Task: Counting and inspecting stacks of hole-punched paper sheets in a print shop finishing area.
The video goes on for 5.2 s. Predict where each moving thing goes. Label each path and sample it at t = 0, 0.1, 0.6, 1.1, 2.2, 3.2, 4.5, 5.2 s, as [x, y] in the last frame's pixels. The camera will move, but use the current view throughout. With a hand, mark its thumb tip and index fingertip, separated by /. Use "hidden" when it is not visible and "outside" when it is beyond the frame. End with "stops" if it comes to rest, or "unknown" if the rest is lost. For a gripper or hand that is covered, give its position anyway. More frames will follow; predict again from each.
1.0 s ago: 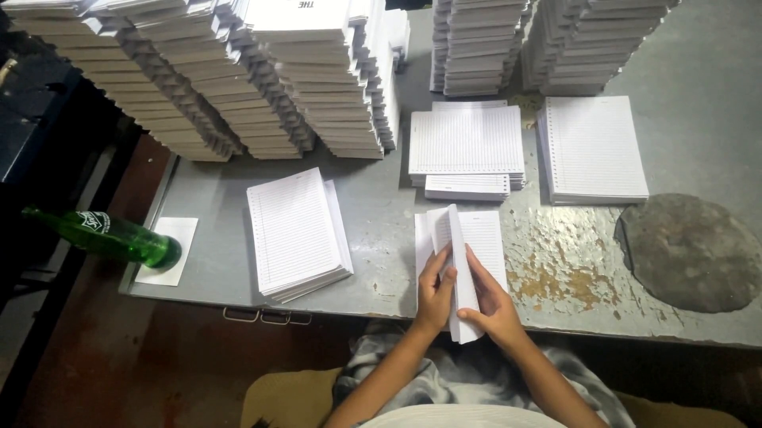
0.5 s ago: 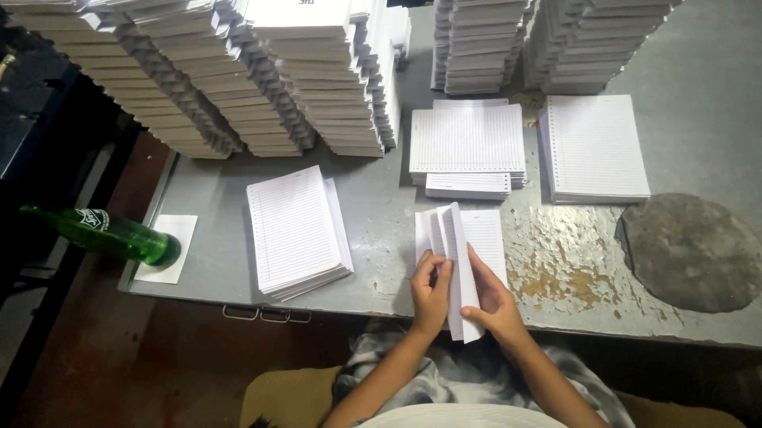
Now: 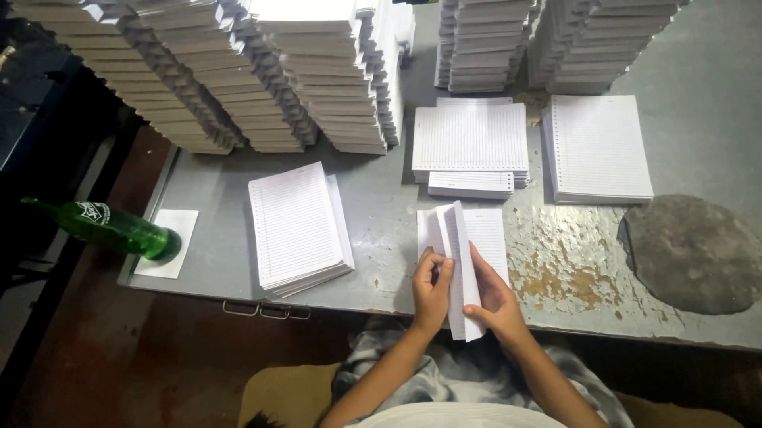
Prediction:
left hand: [451, 256]/[449, 271] [450, 256]/[449, 271] [450, 258]/[454, 244] [459, 259]/[457, 241] [454, 260]/[454, 238] [445, 258]/[443, 230] [453, 261]/[450, 236] [453, 260]/[451, 238]

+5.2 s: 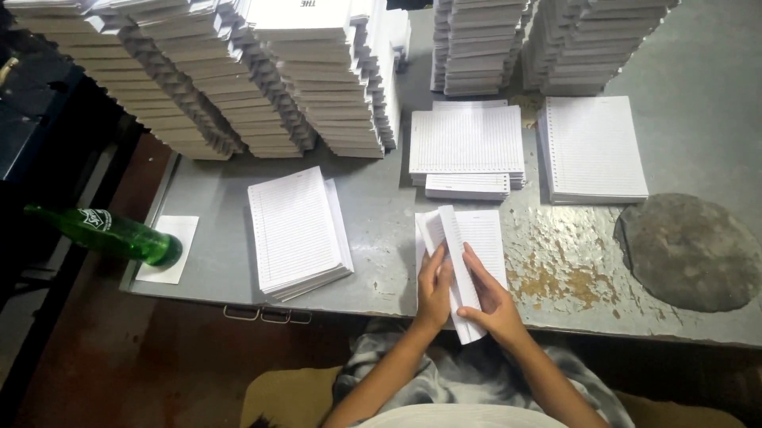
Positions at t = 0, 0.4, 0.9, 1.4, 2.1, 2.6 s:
bundle of lined hole-punched sheets: [456, 273] [456, 272] [456, 272] [457, 272] [465, 264] [478, 269]
left hand: [450, 261]/[448, 240] [452, 260]/[448, 236] [454, 259]/[451, 236] [452, 258]/[450, 236] [442, 261]/[444, 244] [462, 270]/[431, 231]
right hand: [446, 313]/[462, 252] [447, 313]/[463, 251] [447, 311]/[463, 251] [448, 312]/[464, 250] [497, 295]/[477, 268] [506, 319]/[504, 296]

